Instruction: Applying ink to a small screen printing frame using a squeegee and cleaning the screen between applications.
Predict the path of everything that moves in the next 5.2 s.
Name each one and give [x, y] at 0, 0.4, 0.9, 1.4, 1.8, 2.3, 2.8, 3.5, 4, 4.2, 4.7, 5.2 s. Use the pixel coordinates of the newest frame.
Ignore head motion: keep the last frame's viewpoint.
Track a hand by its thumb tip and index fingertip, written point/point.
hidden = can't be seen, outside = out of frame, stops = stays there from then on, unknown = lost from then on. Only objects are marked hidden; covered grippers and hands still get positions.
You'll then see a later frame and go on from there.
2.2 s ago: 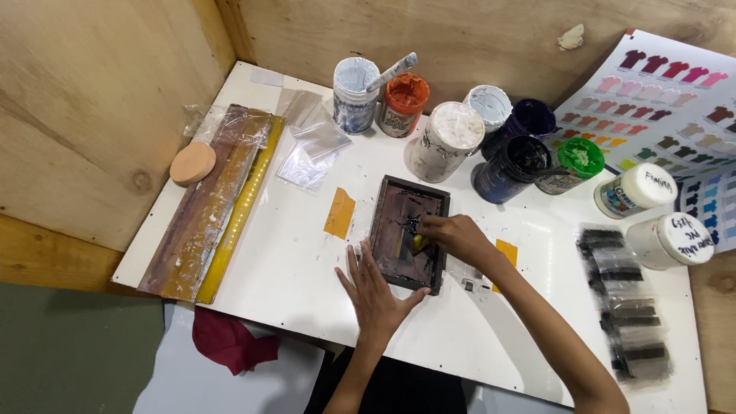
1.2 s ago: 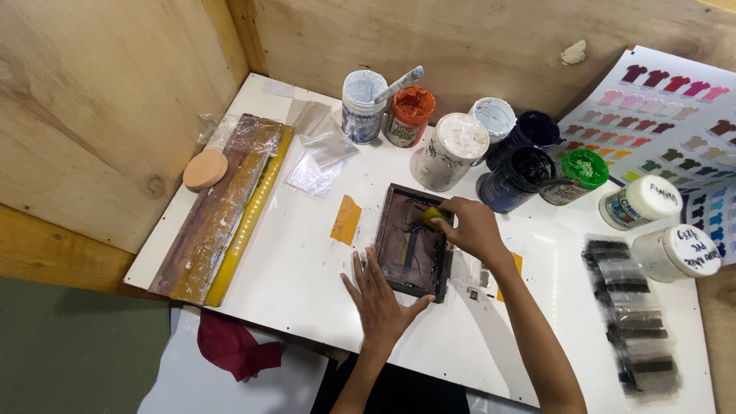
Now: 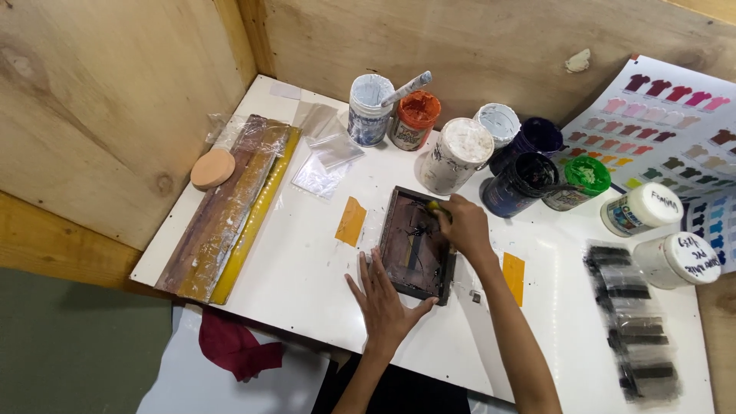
small yellow squeegee: [434, 208] [424, 211] [412, 236] [409, 253] [406, 262] [404, 271] [421, 253] [412, 264] [414, 253] [416, 246] [420, 230] [424, 215]
left hand: [440, 297]/[375, 252] [440, 297]/[375, 251] [439, 297]/[374, 253] [436, 301]/[377, 251] [430, 303]/[377, 253] [427, 305]/[376, 252] [433, 301]/[376, 251] stops
right hand: [437, 211]/[437, 208] [430, 214]/[426, 208] [427, 247]/[417, 239] [422, 261]/[413, 264] [416, 270]/[412, 272] [416, 279]/[409, 277] [432, 261]/[428, 252] [426, 269]/[418, 260] [426, 258]/[422, 249] [427, 250]/[424, 242] [430, 235]/[428, 225] [437, 220]/[434, 212]

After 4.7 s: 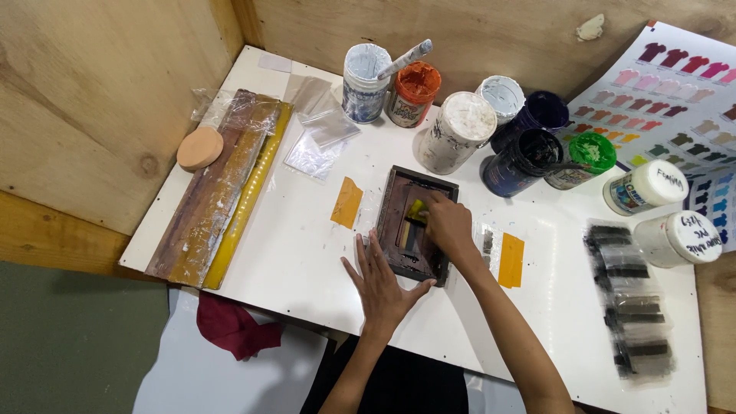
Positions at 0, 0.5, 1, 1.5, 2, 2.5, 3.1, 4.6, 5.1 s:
small dark screen printing frame: [415, 225] [415, 225] [415, 225] [415, 225] [415, 225] [415, 225] [414, 229] [385, 211] [348, 199]
small yellow squeegee: [417, 210] [419, 194] [434, 178] [429, 182] [430, 186] [389, 161] stops
left hand: [433, 280]/[374, 233] [433, 280]/[373, 231] [434, 282]/[374, 231] [436, 277]/[371, 233] [436, 279]/[372, 233] [421, 278]/[381, 238] [406, 277]/[395, 267] [372, 262]/[364, 250] [342, 255]/[332, 245]
right hand: [428, 215]/[426, 204] [435, 199]/[432, 191] [445, 182]/[444, 175] [433, 184]/[436, 177] [427, 189]/[440, 171] [511, 225]/[518, 214] [499, 234]/[510, 217] [497, 235]/[506, 218] [505, 233]/[512, 214]

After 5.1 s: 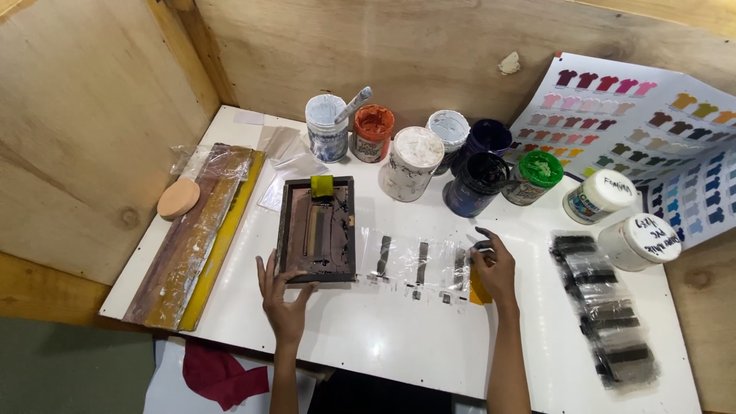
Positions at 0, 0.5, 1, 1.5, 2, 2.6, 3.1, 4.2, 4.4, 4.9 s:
small dark screen printing frame: [317, 229] [308, 227] [304, 225] [303, 225] [330, 230] [354, 244] stops
left hand: [315, 283]/[304, 274] [308, 279]/[297, 273] [306, 279]/[294, 274] [305, 280]/[294, 274] [326, 285]/[317, 275] [347, 295]/[336, 280] [345, 293]/[333, 279] [345, 290]/[337, 282] stops
right hand: [473, 249]/[477, 231] [478, 244]/[492, 221] [485, 242]/[490, 229] [477, 246]/[489, 224] [483, 245]/[482, 243] [477, 244]/[479, 235] [372, 307]/[375, 284] [374, 304]/[374, 293] stops

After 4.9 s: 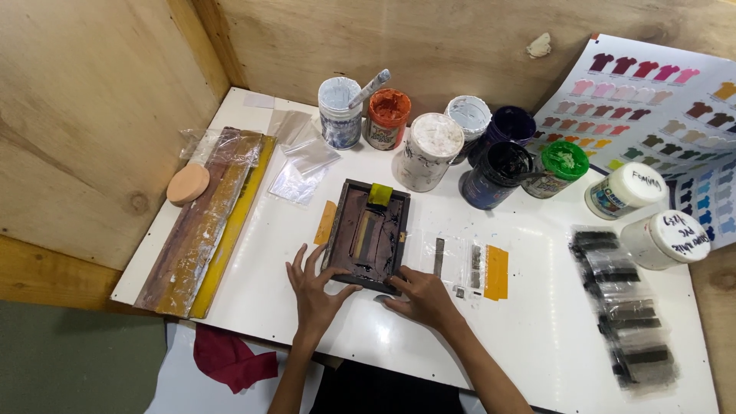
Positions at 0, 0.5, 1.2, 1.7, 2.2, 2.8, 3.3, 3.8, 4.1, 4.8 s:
small yellow squeegee: [379, 195] [379, 195] [376, 199] [379, 195] [379, 202] [369, 229] [363, 253] [367, 241] [364, 242] [367, 257]
left hand: [358, 285]/[348, 277] [369, 283]/[337, 249] [400, 281]/[341, 221] [399, 279]/[340, 222] [400, 278]/[339, 223] [398, 281]/[338, 226] [371, 270]/[336, 227] [390, 275]/[334, 227] [394, 275]/[335, 226] [383, 272]/[334, 227]
right hand: [382, 297]/[386, 285] [398, 209]/[392, 196] [386, 203]/[384, 196] [385, 198]/[387, 192] [386, 207]/[384, 201] [377, 238]/[373, 233] [374, 262]/[369, 259] [381, 247]/[375, 242] [378, 248]/[372, 243] [373, 262]/[373, 256]

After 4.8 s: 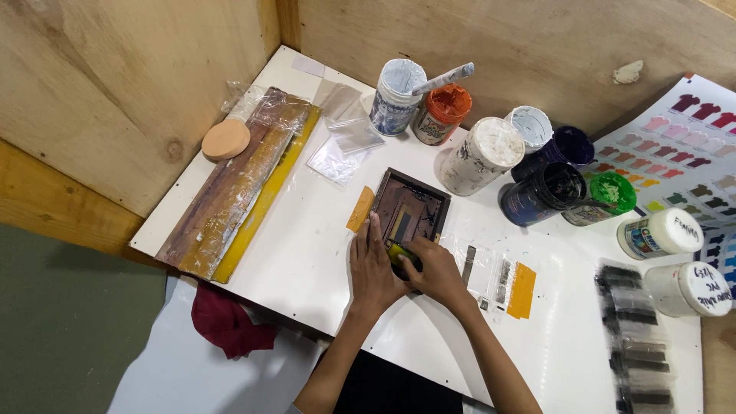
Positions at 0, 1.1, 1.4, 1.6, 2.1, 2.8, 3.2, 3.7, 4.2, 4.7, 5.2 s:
small yellow squeegee: [398, 253] [401, 229] [405, 217] [407, 212] [411, 199] [407, 190] [401, 205] [388, 242] [389, 247] [414, 186] [406, 188]
left hand: [412, 272]/[375, 217] [423, 281]/[375, 216] [427, 281]/[376, 216] [428, 280]/[375, 215] [430, 279]/[374, 215] [429, 278]/[375, 216] [428, 280]/[375, 217] [413, 270]/[375, 218] [412, 271]/[374, 217] [429, 280]/[377, 216] [430, 279]/[378, 215]
right hand: [403, 260]/[402, 252] [412, 236]/[413, 227] [413, 225]/[418, 216] [417, 220]/[420, 212] [421, 205]/[424, 197] [421, 196]/[422, 189] [416, 215]/[414, 210] [403, 251]/[401, 248] [404, 249]/[399, 247] [425, 194]/[427, 187] [416, 203]/[416, 200]

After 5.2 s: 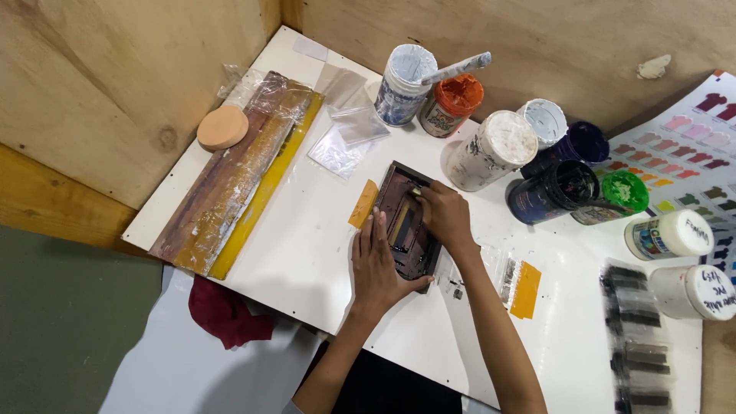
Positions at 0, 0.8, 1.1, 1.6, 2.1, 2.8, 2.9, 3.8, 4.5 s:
small dark screen printing frame: [408, 225] [408, 225] [408, 225] [408, 225] [408, 225] [408, 225] [409, 229] [396, 217] [328, 204]
small yellow squeegee: [416, 192] [396, 260] [402, 249] [431, 197] [431, 189] [458, 198] stops
left hand: [434, 279]/[383, 213] [407, 263]/[383, 216] [421, 277]/[381, 218] [433, 281]/[382, 216] [432, 281]/[387, 216] [434, 299]/[407, 224] [431, 298]/[407, 225] [420, 287]/[376, 219] [367, 269]/[313, 214]
right hand: [421, 199]/[421, 196] [403, 258]/[398, 258] [408, 242]/[404, 239] [435, 191]/[435, 185] [427, 189]/[438, 173] [522, 266]/[530, 264] [517, 265]/[528, 264] [521, 266]/[524, 266] [533, 264]/[541, 254]

